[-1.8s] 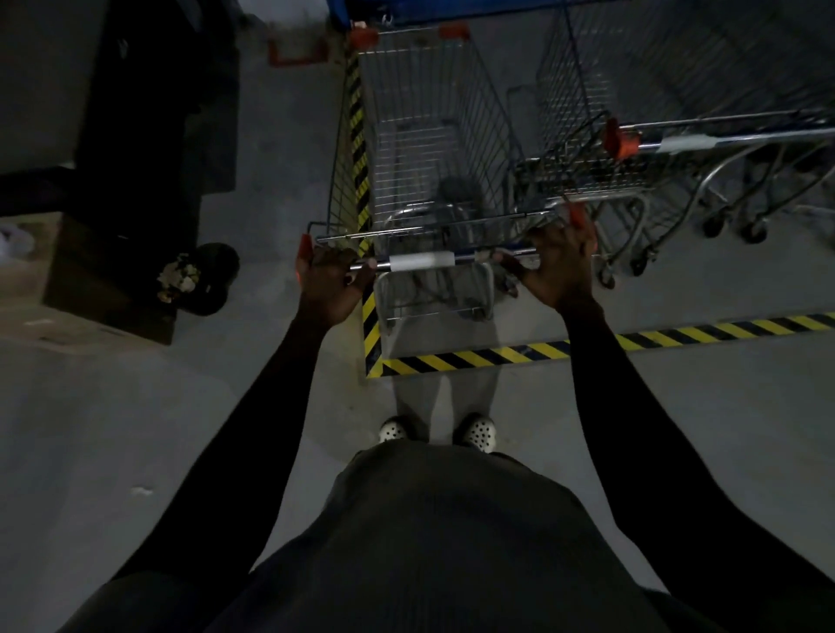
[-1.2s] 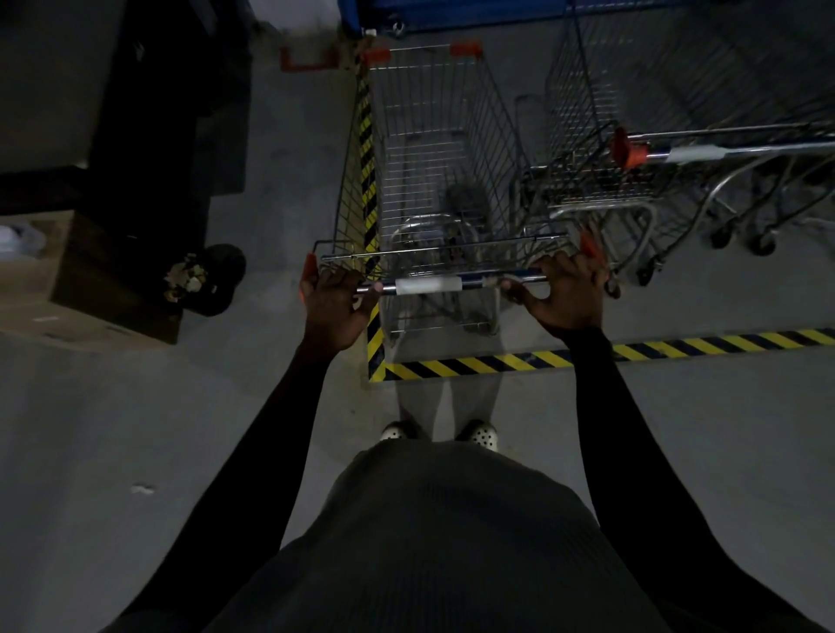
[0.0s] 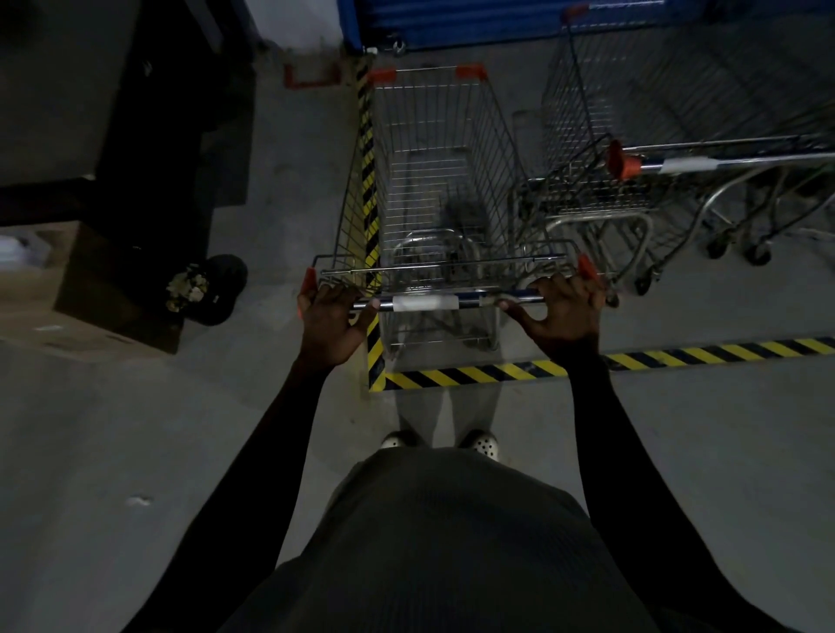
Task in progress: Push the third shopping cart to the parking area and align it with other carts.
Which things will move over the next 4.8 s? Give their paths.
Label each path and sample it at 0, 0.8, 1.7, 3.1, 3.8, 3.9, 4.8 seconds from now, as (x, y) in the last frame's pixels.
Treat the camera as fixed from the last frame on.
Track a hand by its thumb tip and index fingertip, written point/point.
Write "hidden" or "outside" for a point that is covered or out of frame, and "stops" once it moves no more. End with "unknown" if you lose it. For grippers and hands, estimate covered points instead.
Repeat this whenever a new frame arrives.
metal shopping cart with one orange front corner: (635, 115) (635, 115) (635, 115) (645, 119) (600, 59) (594, 57) (600, 78)
left hand: (370, 294)/(355, 305) (436, 285)/(428, 272) (693, 217)/(672, 207) (700, 153)/(660, 163) (646, 69)/(616, 83) (635, 67)/(608, 78) (646, 88)/(616, 101)
right hand: (507, 296)/(536, 294) (552, 290)/(571, 269) (727, 255)/(731, 245) (802, 154)/(791, 156) (731, 54)/(732, 73) unknown

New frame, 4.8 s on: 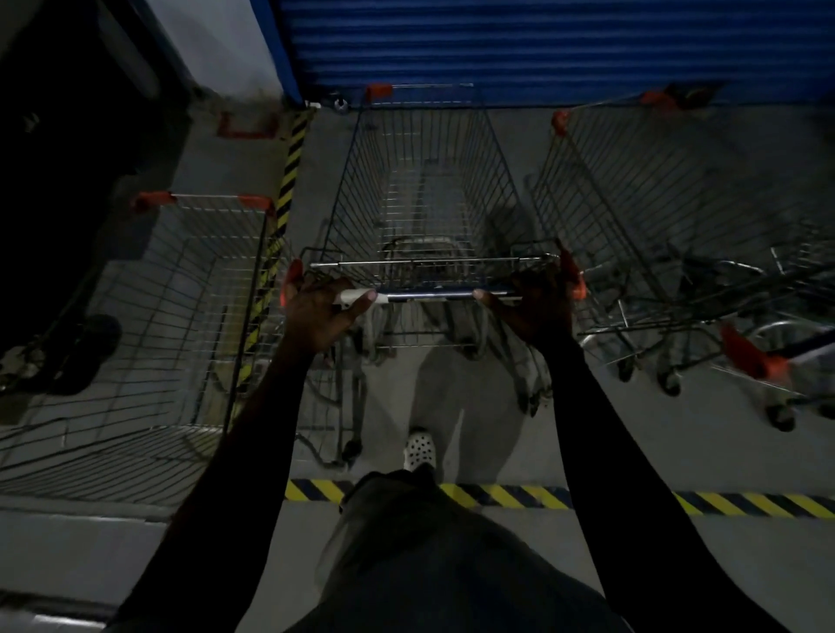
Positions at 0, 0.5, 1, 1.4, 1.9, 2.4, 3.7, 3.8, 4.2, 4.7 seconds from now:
metal shopping cart with one orange front corner: (425, 215) (437, 272) (434, 316) (426, 352) (421, 383) (420, 398) (419, 412) stops
left hand: (370, 289)/(349, 292) (378, 383)/(354, 377) (360, 466)/(337, 454) (345, 525)/(320, 508) (334, 579)/(308, 559) (324, 625)/(303, 593) outside/(291, 625) outside/(293, 627) outside outside/(191, 580)
right hand: (481, 287)/(509, 286) (506, 381)/(536, 376) (502, 464)/(535, 454) (493, 532)/(532, 527) (491, 597)/(528, 586) (490, 623)/(527, 609) outside/(527, 625) outside/(526, 626) outside outside

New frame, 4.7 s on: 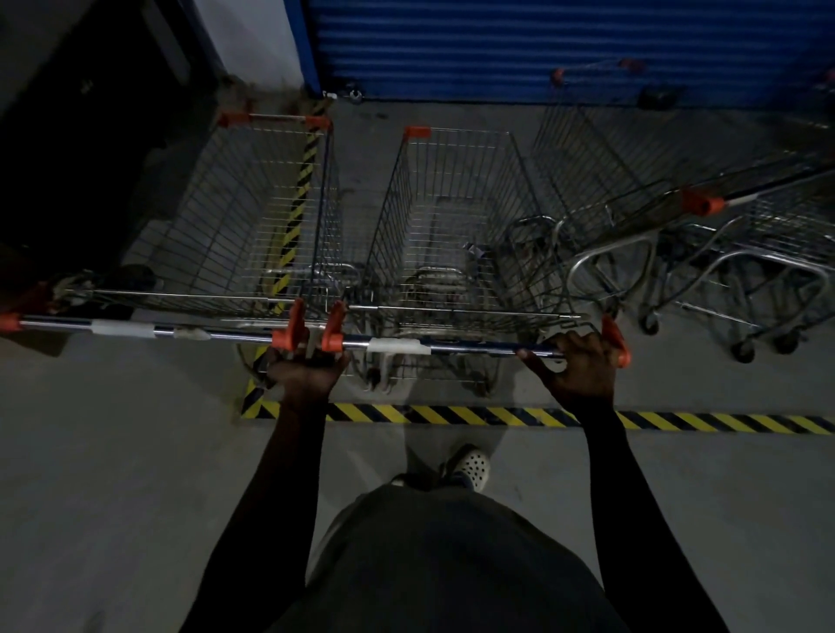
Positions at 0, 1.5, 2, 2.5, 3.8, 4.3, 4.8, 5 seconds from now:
left hand: (299, 338)/(312, 320) (300, 323)/(313, 299) unknown

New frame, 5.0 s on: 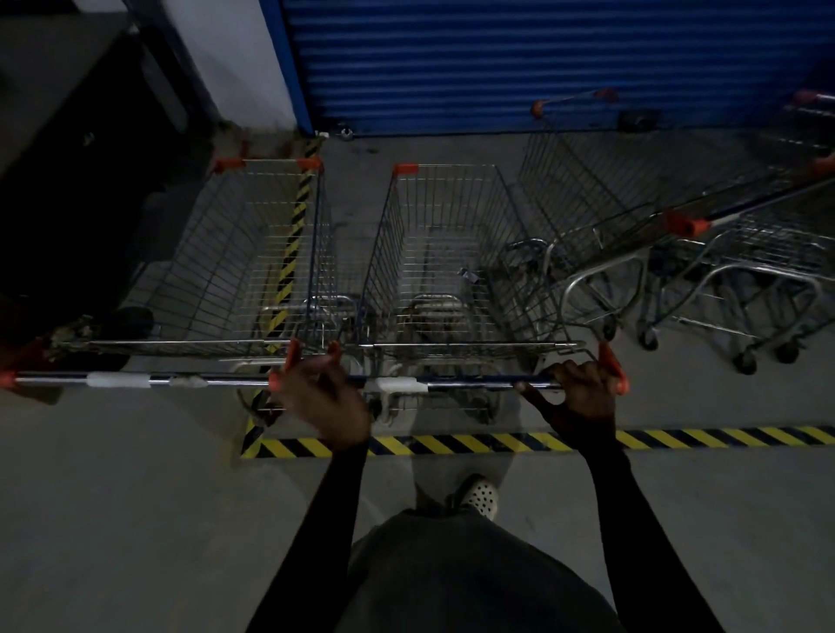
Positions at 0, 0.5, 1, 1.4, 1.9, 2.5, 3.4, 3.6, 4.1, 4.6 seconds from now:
metal shopping cart with one orange front corner: (450, 287) (449, 286) (405, 284) stops
metal shopping cart with orange corners: (624, 193) (624, 193) (624, 193) (624, 193) (624, 193) (629, 166) (611, 112) (608, 116) (619, 149) (633, 192)
left hand: (313, 355)/(329, 340) (448, 386)/(444, 377) (591, 338)/(587, 334) (769, 309)/(766, 309) (775, 227)/(755, 218) (690, 179)/(658, 192) (651, 100)/(609, 121) (652, 105)/(605, 127) (655, 162)/(616, 177) (687, 221)/(636, 233)
right hand: (524, 379)/(550, 383) (527, 379)/(547, 371) (646, 359)/(656, 342) (793, 323)/(793, 308) (772, 251)/(778, 235) (754, 170)/(753, 175) (697, 107)/(705, 118) (695, 117)/(706, 122) (724, 156)/(725, 170) (744, 230)/(753, 235)

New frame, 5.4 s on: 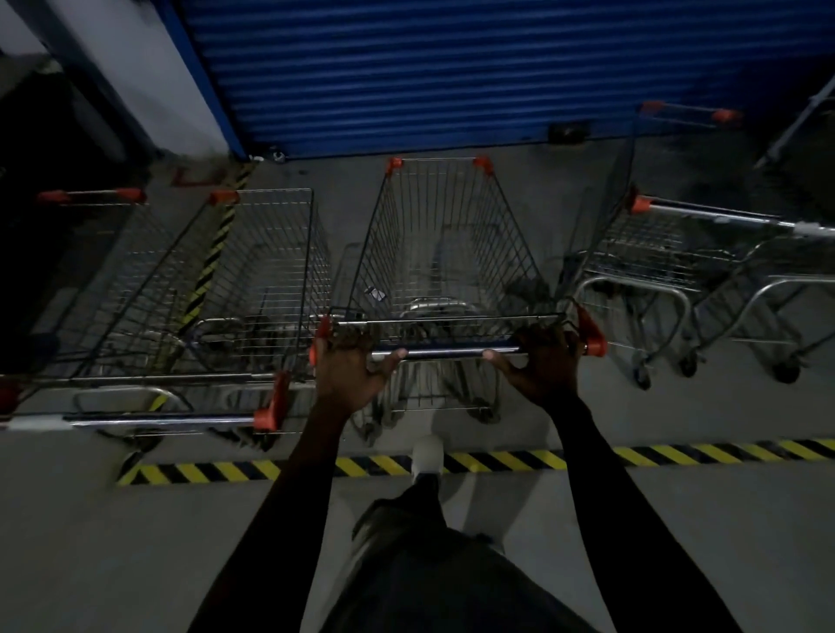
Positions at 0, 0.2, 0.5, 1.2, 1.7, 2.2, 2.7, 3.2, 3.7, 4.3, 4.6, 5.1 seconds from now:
metal shopping cart with orange corners: (444, 268) (444, 276) (444, 284) (444, 293) stops
left hand: (399, 349)/(370, 348) (398, 360)/(368, 357) (397, 373)/(367, 370) (395, 395)/(360, 398) (393, 399)/(357, 400) (392, 407)/(360, 409) (325, 433)/(345, 425) unknown
right hand: (489, 349)/(516, 347) (491, 360)/(519, 360) (492, 374)/(521, 371) (493, 392)/(523, 391) (492, 395)/(522, 394) (492, 407)/(523, 403) (496, 408)/(519, 403) unknown

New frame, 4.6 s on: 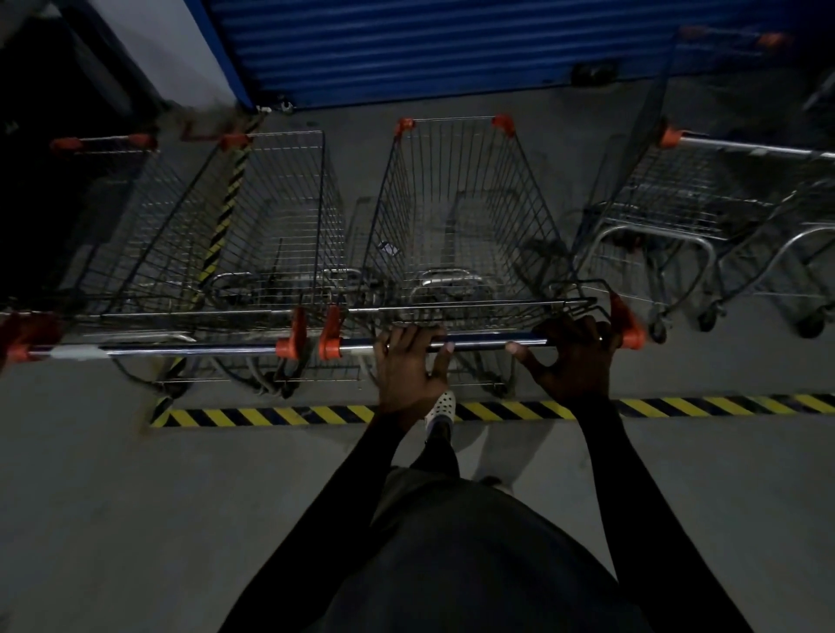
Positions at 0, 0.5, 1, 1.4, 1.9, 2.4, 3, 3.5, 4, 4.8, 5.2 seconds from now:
metal shopping cart with orange corners: (463, 243) (463, 243) (439, 238) stops
metal shopping cart with orange corners: (711, 157) (711, 157) (711, 157) (711, 157) (711, 157) (711, 157) (710, 136) (665, 98) (623, 59) (615, 73) (619, 92)
left hand: (445, 343)/(441, 338) (447, 340)/(442, 336) (502, 328)/(502, 306) (606, 315)/(614, 298) (733, 216)/(731, 209) (826, 156)/(809, 146) (778, 140)/(739, 152) (742, 91)/(698, 109) (695, 33)/(642, 62) (673, 59)/(634, 78) (693, 87)/(650, 109)
right hand: (514, 341)/(541, 338) (513, 343)/(542, 336) (571, 346)/(584, 323) (683, 345)/(686, 334) (797, 260)/(782, 254) outside outside (804, 91)/(811, 101) (733, 44)/(729, 57) (732, 52)/(732, 63) (750, 92)/(759, 92)

